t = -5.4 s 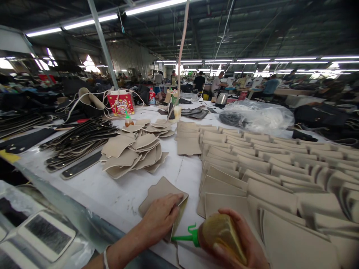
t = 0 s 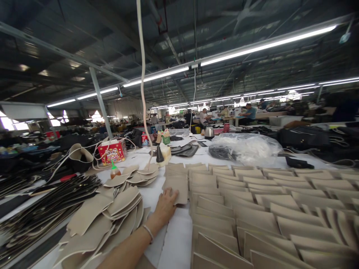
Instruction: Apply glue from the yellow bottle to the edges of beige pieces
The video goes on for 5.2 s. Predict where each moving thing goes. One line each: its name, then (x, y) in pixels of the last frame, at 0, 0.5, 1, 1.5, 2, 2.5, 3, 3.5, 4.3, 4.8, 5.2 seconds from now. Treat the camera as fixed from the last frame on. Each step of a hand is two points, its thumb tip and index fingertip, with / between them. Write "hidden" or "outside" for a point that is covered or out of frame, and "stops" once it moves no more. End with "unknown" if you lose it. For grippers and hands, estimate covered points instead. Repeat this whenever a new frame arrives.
beige leather piece: (176, 189) (172, 203) stops
left hand: (173, 206)/(178, 192) (172, 222)/(172, 203) outside outside outside outside outside outside outside outside outside

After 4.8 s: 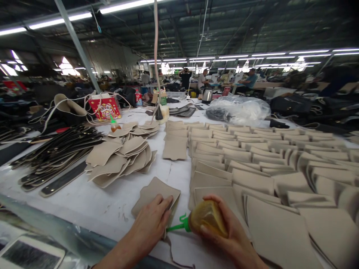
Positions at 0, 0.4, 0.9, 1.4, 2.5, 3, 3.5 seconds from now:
yellow glue bottle with green nozzle: (207, 220) (204, 223) (210, 202) (212, 202) (210, 220) (207, 225) (208, 208)
right hand: (204, 222)/(206, 200) (201, 227)/(202, 202) (205, 207)/(210, 188) (205, 206)/(211, 188) (206, 225)/(208, 200) (203, 231)/(205, 204) (202, 211)/(207, 192)

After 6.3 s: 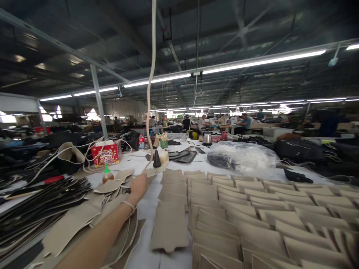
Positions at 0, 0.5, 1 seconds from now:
beige leather piece: (151, 173) (141, 179) (141, 179)
left hand: (150, 179)/(147, 180) (108, 210)/(116, 206) outside

